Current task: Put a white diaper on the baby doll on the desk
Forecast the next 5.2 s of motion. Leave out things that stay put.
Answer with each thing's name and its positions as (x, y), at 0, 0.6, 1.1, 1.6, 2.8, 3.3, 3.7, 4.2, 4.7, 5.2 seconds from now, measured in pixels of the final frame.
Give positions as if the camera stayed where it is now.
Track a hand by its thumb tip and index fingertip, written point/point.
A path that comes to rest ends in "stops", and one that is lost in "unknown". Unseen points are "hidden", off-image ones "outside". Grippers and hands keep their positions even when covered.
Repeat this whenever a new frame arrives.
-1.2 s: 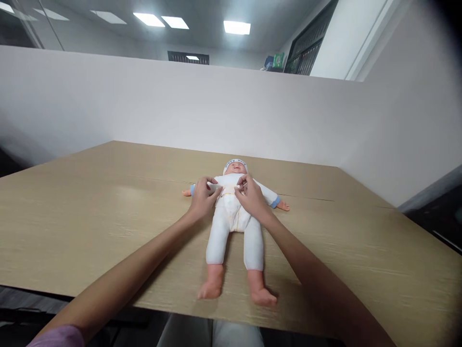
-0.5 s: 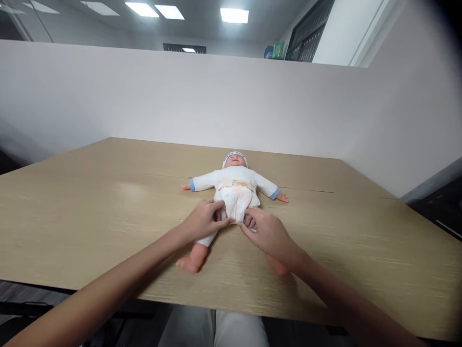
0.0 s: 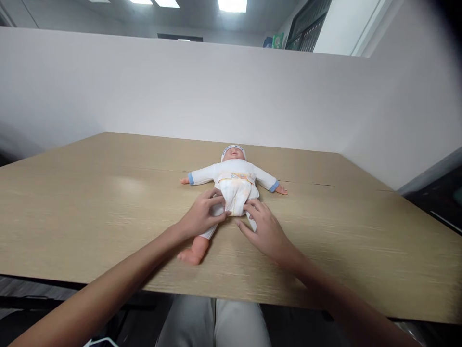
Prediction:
baby doll in white clothes: (235, 182) (235, 182) (235, 182) (235, 182) (235, 182) (235, 182) (235, 182) (234, 183) (232, 188) outside
white diaper: (235, 195) (235, 194) (235, 195) (235, 198) (234, 197) (234, 197) (235, 197) (235, 195) (233, 203) outside
left hand: (230, 212)/(225, 212) (231, 212)/(224, 214) (228, 203)/(215, 196) (228, 202)/(227, 205) (222, 195)/(223, 199) (220, 194)/(220, 199) (218, 192)/(216, 196) (209, 184)/(204, 171) (211, 181)/(203, 179) outside/(203, 340)
right hand: (239, 220)/(240, 214) (240, 210)/(242, 215) (248, 202)/(253, 202) (245, 200)/(245, 213) (248, 201)/(248, 208) (250, 201)/(248, 210) (261, 193)/(257, 200) (260, 185)/(266, 173) (258, 182)/(259, 179) (295, 265)/(285, 242)

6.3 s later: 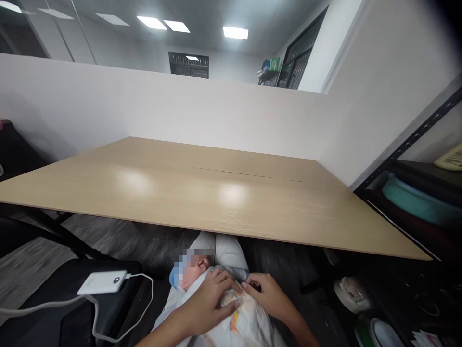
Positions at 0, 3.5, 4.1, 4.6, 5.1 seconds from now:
baby doll in white clothes: (220, 318) (215, 309) (212, 310) (232, 309) (240, 252)
white diaper: (242, 320) (231, 244) stops
left hand: (240, 304)/(243, 293) outside/(263, 316) (256, 338)/(255, 313) (168, 325)/(171, 303) (204, 231)/(203, 218)
right hand: (244, 283)/(245, 294) (257, 252)/(248, 254) (223, 274)/(216, 265) (249, 263)/(247, 242) (268, 226)/(265, 219)

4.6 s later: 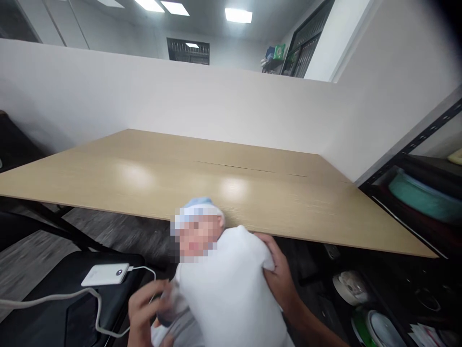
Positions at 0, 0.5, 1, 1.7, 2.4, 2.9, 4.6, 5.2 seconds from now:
baby doll in white clothes: (235, 308) (243, 249) (239, 229) (235, 189) (235, 170) (235, 169) stops
left hand: (170, 322)/(172, 301) (206, 227)/(204, 214) (208, 211)/(201, 203) (214, 178)/(207, 175) (212, 165)/(210, 159) (209, 165)/(207, 159) unknown
right hand: (253, 261)/(250, 239) (271, 223)/(269, 215) (270, 219)/(272, 216) (257, 185)/(259, 185) (256, 172)/(257, 167) unknown

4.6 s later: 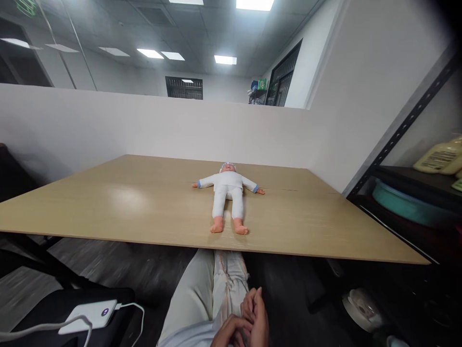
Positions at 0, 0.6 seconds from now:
right hand: (257, 289)/(251, 312) (263, 290)/(248, 301)

